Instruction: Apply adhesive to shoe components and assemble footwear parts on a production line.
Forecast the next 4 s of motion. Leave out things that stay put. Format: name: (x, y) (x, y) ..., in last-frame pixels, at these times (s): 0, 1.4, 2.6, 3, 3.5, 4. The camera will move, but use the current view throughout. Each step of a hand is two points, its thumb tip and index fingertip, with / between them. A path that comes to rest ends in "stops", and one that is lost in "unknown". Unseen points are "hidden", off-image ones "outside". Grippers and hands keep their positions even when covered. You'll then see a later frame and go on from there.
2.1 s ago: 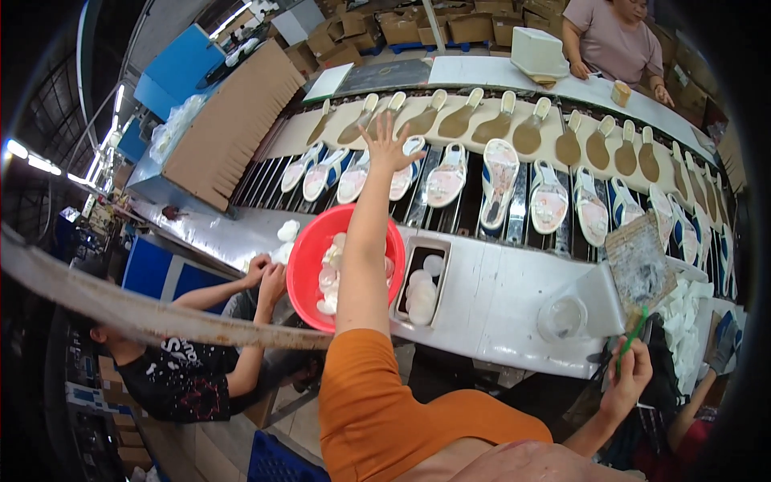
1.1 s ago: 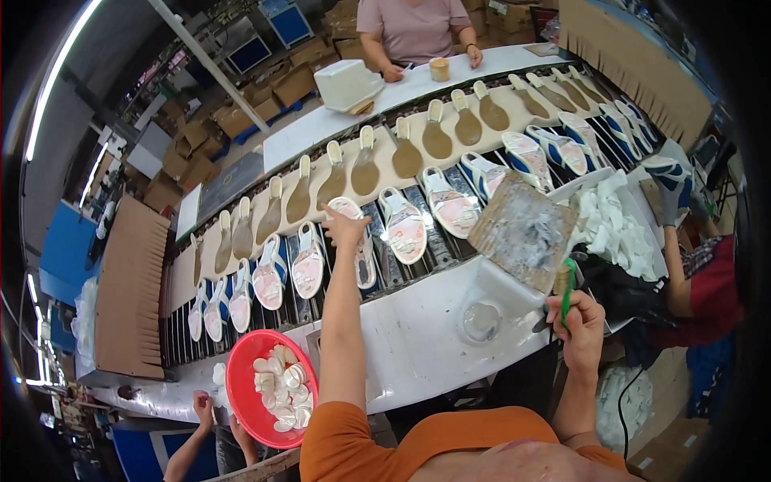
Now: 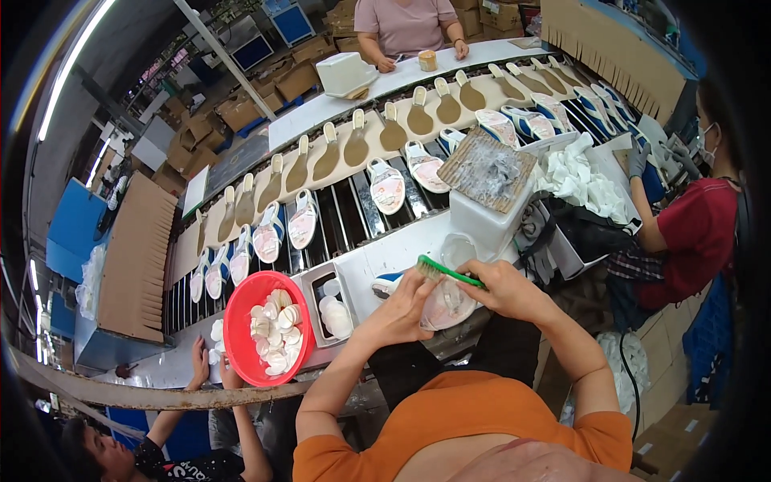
white and blue sandal: (428, 298) (369, 304) (420, 326) (426, 329) stops
green glue brush: (451, 272) (477, 259) (432, 319) (433, 299) (430, 277) (430, 258)
left hand: (428, 331)/(440, 274) (397, 297)/(380, 290) (443, 338)/(398, 312) (420, 331)/(405, 313) (394, 332)/(395, 310) (421, 336)/(403, 313)
right hand: (461, 288)/(464, 278) (491, 275)/(490, 263) (448, 320)/(445, 315) (449, 303)/(450, 304) (447, 283)/(450, 281) (444, 263)/(451, 261)

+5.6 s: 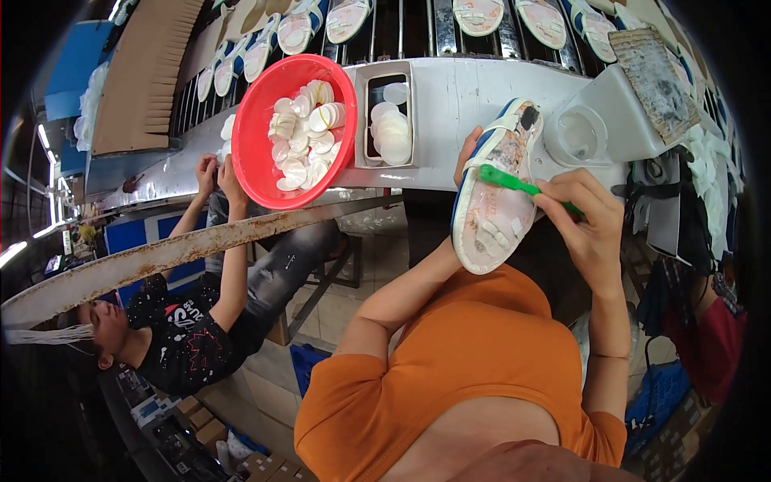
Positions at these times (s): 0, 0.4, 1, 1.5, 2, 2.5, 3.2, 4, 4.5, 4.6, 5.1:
white and blue sandal: (496, 184) (494, 170) (482, 123) (470, 139) (495, 163) (532, 176) (531, 177) (501, 149) (499, 134) (495, 129) (454, 113)
green glue brush: (520, 186) (472, 268) (541, 174) (582, 152) (598, 173) (567, 120) (576, 156) (530, 232) (532, 214) (518, 257) (552, 180)
left hand: (509, 178)/(476, 133) (498, 168)/(475, 115) (510, 167)/(509, 141) (439, 128)/(460, 116) (462, 131)/(503, 133) (507, 163)/(522, 140) (505, 158)/(521, 141) (471, 128)/(492, 118) (461, 97)/(497, 89) (458, 94)/(494, 84) (406, 106)/(435, 72)
right hand: (532, 222)/(536, 212) (518, 251)/(519, 240) (555, 199)/(561, 195) (589, 169)/(599, 170) (606, 178)/(598, 184) (589, 141)/(597, 140) (598, 167)/(610, 158) (557, 242)/(568, 231) (551, 242)/(564, 229) (549, 258)/(560, 245) (572, 201)/(580, 201)

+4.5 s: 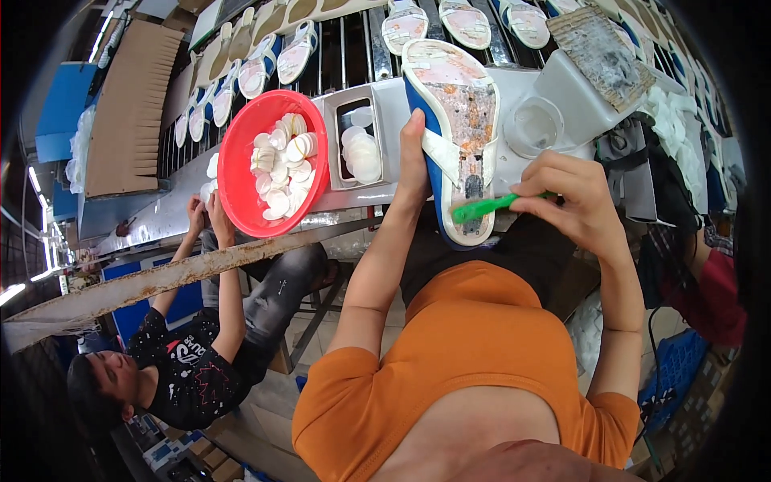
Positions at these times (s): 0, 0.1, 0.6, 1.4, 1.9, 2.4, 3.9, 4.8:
white and blue sandal: (454, 139) (450, 135) (409, 127) (468, 153) (439, 143) (443, 140) (458, 148) (445, 144)
green glue brush: (492, 205) (487, 248) (508, 170) (501, 90) (630, 56) (688, 121) (519, 152) (486, 203)
white fabric strip: hidden hidden hidden hidden hidden hidden (491, 199) (464, 166)
left hand: (412, 110)/(448, 97) (409, 108)/(445, 93) (363, 127)/(390, 93) (433, 162)/(455, 128) (425, 140)/(421, 122) (435, 110)/(402, 93) (433, 126)/(454, 124) (415, 135)/(437, 118)
right hand: (515, 227)/(524, 212) (518, 243)/(525, 229) (530, 185)/(538, 184) (533, 98)/(543, 96) (639, 84)/(645, 88) (669, 130)/(681, 130) (493, 191)/(503, 182) (519, 214)/(515, 198)

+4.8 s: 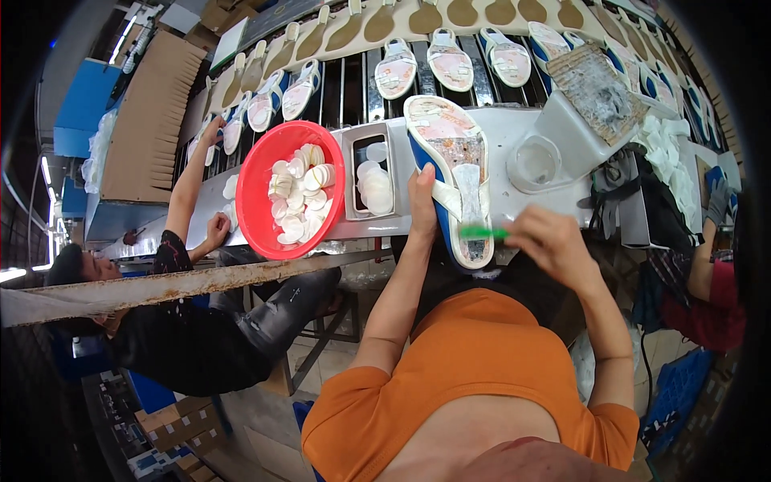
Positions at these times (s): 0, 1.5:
white and blue sandal: (452, 178) (343, 71)
green glue brush: (488, 233) (555, 173)
left hand: (425, 169)/(445, 154) (321, 68)/(337, 63)
right hand: (518, 243)/(514, 228) (567, 190)/(571, 183)

